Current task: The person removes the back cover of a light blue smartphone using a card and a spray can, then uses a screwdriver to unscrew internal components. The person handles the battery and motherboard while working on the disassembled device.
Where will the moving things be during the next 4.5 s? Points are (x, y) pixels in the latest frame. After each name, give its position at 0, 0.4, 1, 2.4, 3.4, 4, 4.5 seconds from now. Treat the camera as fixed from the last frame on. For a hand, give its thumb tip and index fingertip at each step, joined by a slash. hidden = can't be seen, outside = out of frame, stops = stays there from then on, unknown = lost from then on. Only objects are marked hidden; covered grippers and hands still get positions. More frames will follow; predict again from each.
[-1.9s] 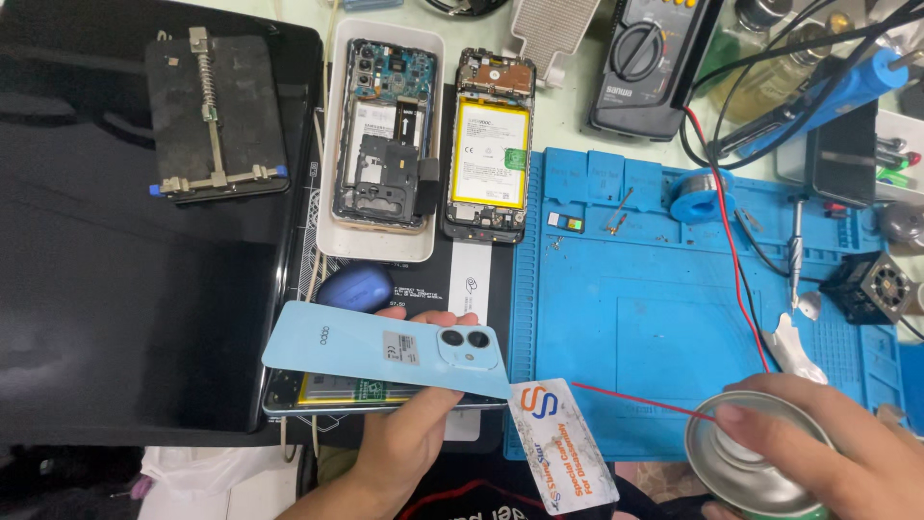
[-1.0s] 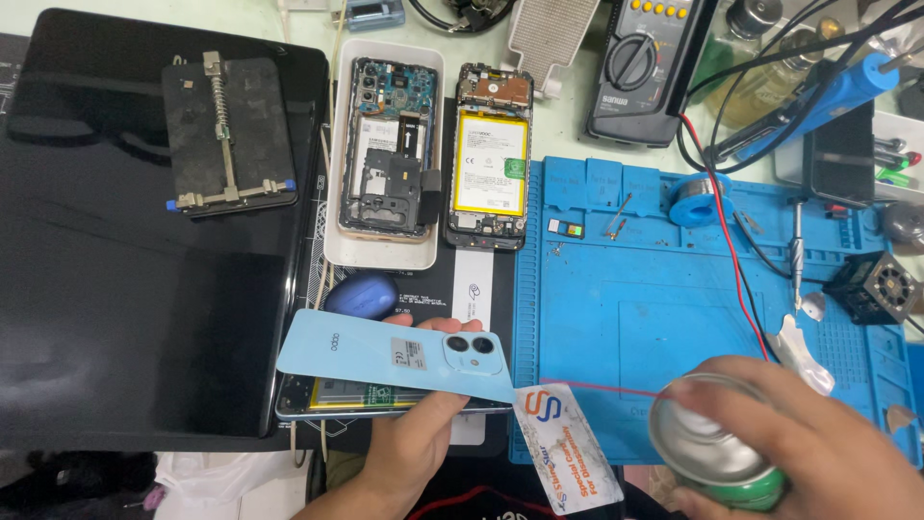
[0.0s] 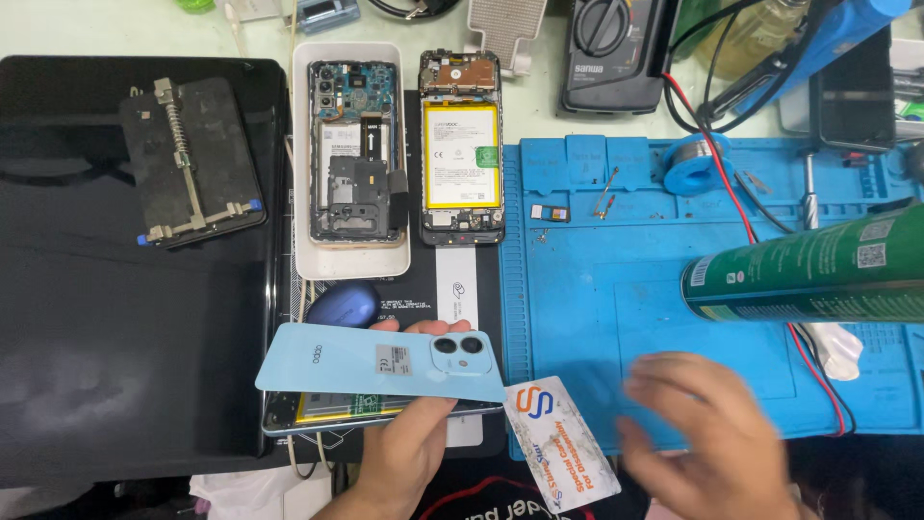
light blue smartphone body: (383, 404) (383, 402) (381, 404) (381, 408) (389, 408) (387, 420) (384, 424)
light blue phone back cover: (381, 361) (384, 358) (384, 358) (384, 364) (389, 369) (391, 377) (388, 381)
white printed plastic card: (559, 443) (552, 451) (547, 451) (541, 428) (542, 416) (539, 424) (533, 424)
right hand: (632, 424)/(647, 382) (528, 443)/(518, 399) (522, 437)/(516, 395) (509, 411)/(510, 383) (508, 410)/(511, 375) stops

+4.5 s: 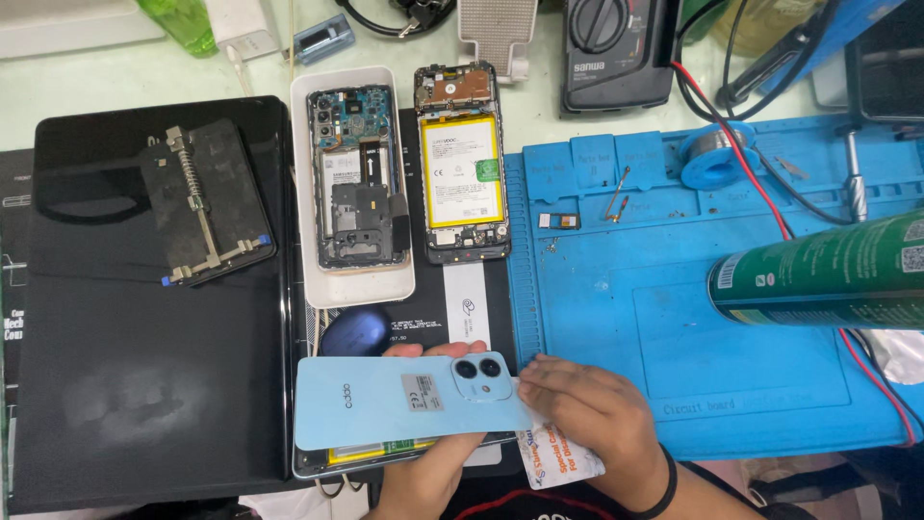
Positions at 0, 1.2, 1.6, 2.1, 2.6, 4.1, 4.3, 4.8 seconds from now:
light blue smartphone body: (407, 441) (415, 417) (409, 421) (411, 411) (420, 411) (411, 425) (413, 433) (411, 417)
light blue phone back cover: (409, 397) (416, 383) (411, 390) (415, 380) (423, 379) (415, 386) (418, 395) (414, 380)
white printed plastic card: (556, 439) (561, 431) (564, 446) (564, 455) (568, 451) (565, 450) (560, 444) (571, 458)
left hand: (478, 420)/(423, 347) (476, 401)/(398, 325) (475, 405)/(397, 327) (471, 397)/(399, 323) (480, 395)/(423, 320) (481, 403)/(416, 334) (487, 409)/(415, 337) (469, 405)/(424, 330)
right hand: (527, 426)/(527, 389) (540, 448)/(529, 391) (535, 436)/(526, 395) (536, 447)/(532, 403) (547, 435)/(541, 394) (546, 432)/(541, 391) (545, 425)/(539, 384) (541, 434)/(540, 403)

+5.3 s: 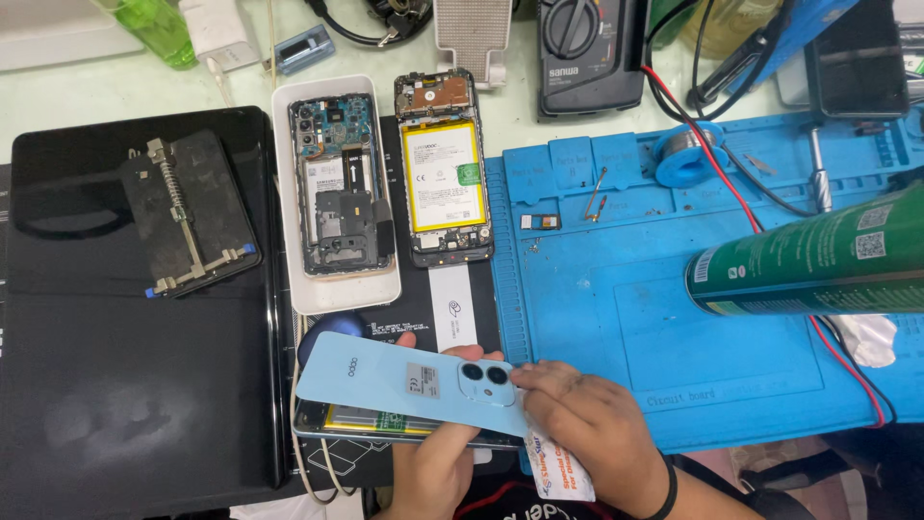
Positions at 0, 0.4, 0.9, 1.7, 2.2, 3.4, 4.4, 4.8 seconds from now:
light blue phone back cover: (413, 383) (415, 385) (403, 385) (407, 395) (415, 404) (412, 396) (413, 410) (414, 431)
white printed plastic card: (557, 454) (551, 454) (558, 442) (570, 422) (575, 413) (572, 415) (575, 449) (578, 481)
green spray can: (819, 260) (819, 260) (819, 260) (841, 340) (705, 460) (877, 274) (821, 247) (821, 247)
left hand: (472, 406)/(414, 335) (477, 407)/(413, 336) (462, 407)/(410, 331) (473, 418)/(408, 331) (483, 416)/(408, 335) (477, 412)/(408, 331) (486, 430)/(418, 335) (457, 407)/(425, 352)
right hand: (536, 422)/(532, 401) (538, 421)/(534, 399) (569, 411)/(561, 366) (851, 325)/(877, 285) (688, 496)/(685, 390) (919, 279)/(921, 259) (569, 433)/(561, 403) (557, 447)/(552, 407)

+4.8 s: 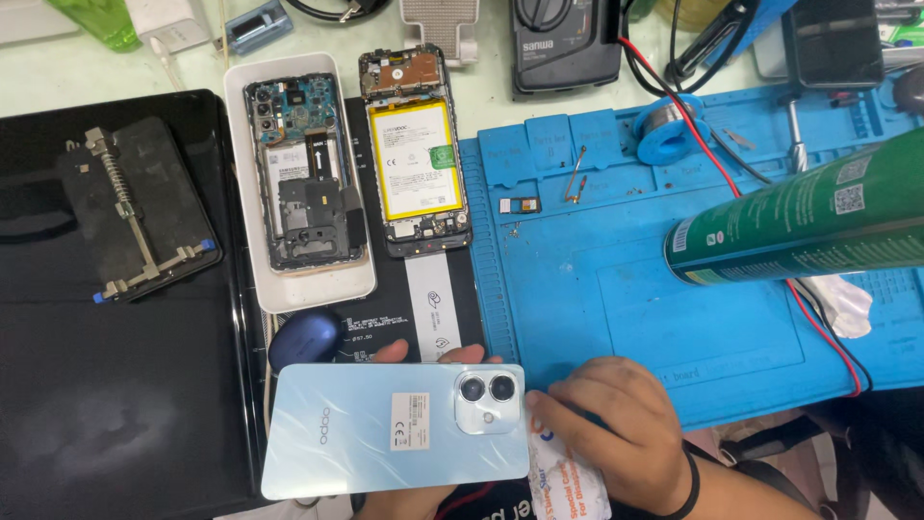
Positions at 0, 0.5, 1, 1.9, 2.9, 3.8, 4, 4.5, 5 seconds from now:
light blue smartphone body: (397, 430) (400, 429) (397, 418) (392, 426) (416, 397) (410, 393) (408, 390) (401, 384) (398, 385)
light blue phone back cover: (399, 426) (402, 425) (400, 407) (393, 388) (422, 352) (413, 352) (410, 348) (398, 345) (402, 349)
white printed plastic card: (566, 468) (563, 463) (558, 453) (556, 453) (593, 401) (582, 393) (579, 388) (566, 378) (564, 401)
left hand: (442, 400)/(408, 344) (490, 423)/(421, 343) (472, 425)/(408, 337) (458, 410)/(409, 336) (489, 371)/(473, 336) (478, 367)/(466, 339) (474, 367)/(459, 336) (462, 366)/(440, 331) (456, 369)/(435, 330)
right hand: (544, 434)/(537, 395) (552, 454)/(544, 408) (540, 441)/(534, 401) (527, 433)/(528, 390) (554, 398)/(544, 363) (541, 383)/(532, 358) (538, 377)/(531, 356) (526, 369)/(524, 351) (533, 394)/(526, 355)

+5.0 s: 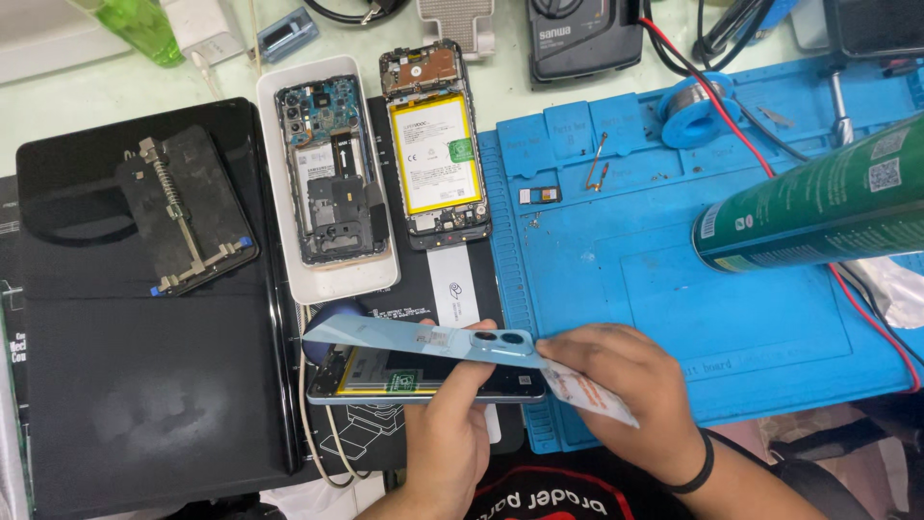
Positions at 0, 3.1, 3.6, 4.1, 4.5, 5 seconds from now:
light blue smartphone body: (424, 374) hidden hidden hidden (419, 382) (416, 396)
light blue phone back cover: (427, 339) hidden hidden hidden (419, 366) (416, 369)
white printed plastic card: (588, 391) hidden hidden hidden (576, 407) (583, 420)

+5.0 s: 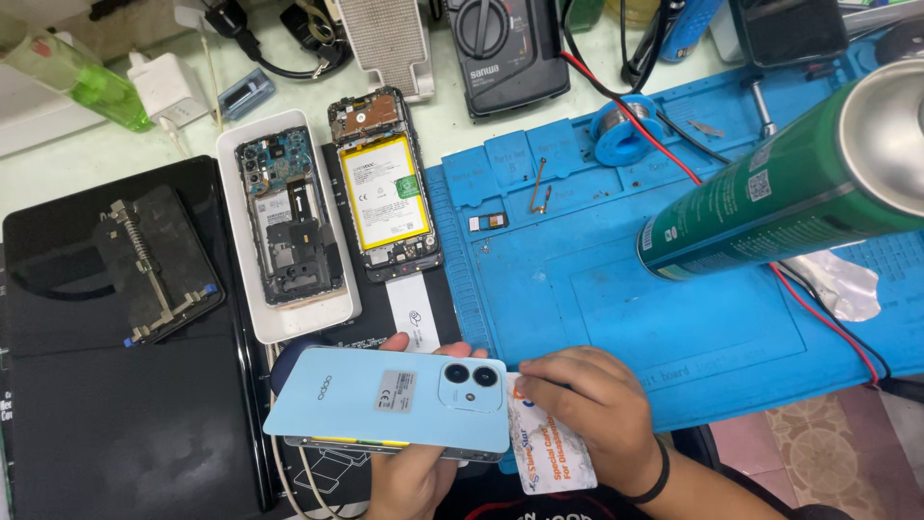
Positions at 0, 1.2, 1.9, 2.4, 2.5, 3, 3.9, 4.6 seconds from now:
light blue smartphone body: (391, 425) (394, 438) (400, 416) (406, 409) (406, 409) (409, 415) (411, 407) (412, 407)
light blue phone back cover: (390, 397) (395, 402) (401, 370) (407, 363) (409, 364) (414, 372) (412, 361) (412, 358)
white printed plastic card: (550, 436) (549, 436) (560, 416) (567, 410) (567, 410) (564, 426) (560, 417) (562, 411)
left hand: (449, 410)/(404, 338) (458, 417)/(409, 348) (446, 393)/(424, 350) (452, 388)/(431, 348) (454, 388)/(432, 348) (464, 399)/(433, 349) (465, 419)/(434, 348) (467, 420)/(433, 349)
right hand: (529, 411)/(525, 382) (525, 411)/(525, 385) (529, 407)/(530, 371) (524, 405)/(525, 370) (526, 406)/(522, 362) (526, 404)/(518, 366) (522, 388)/(526, 364) (519, 379)/(530, 365)

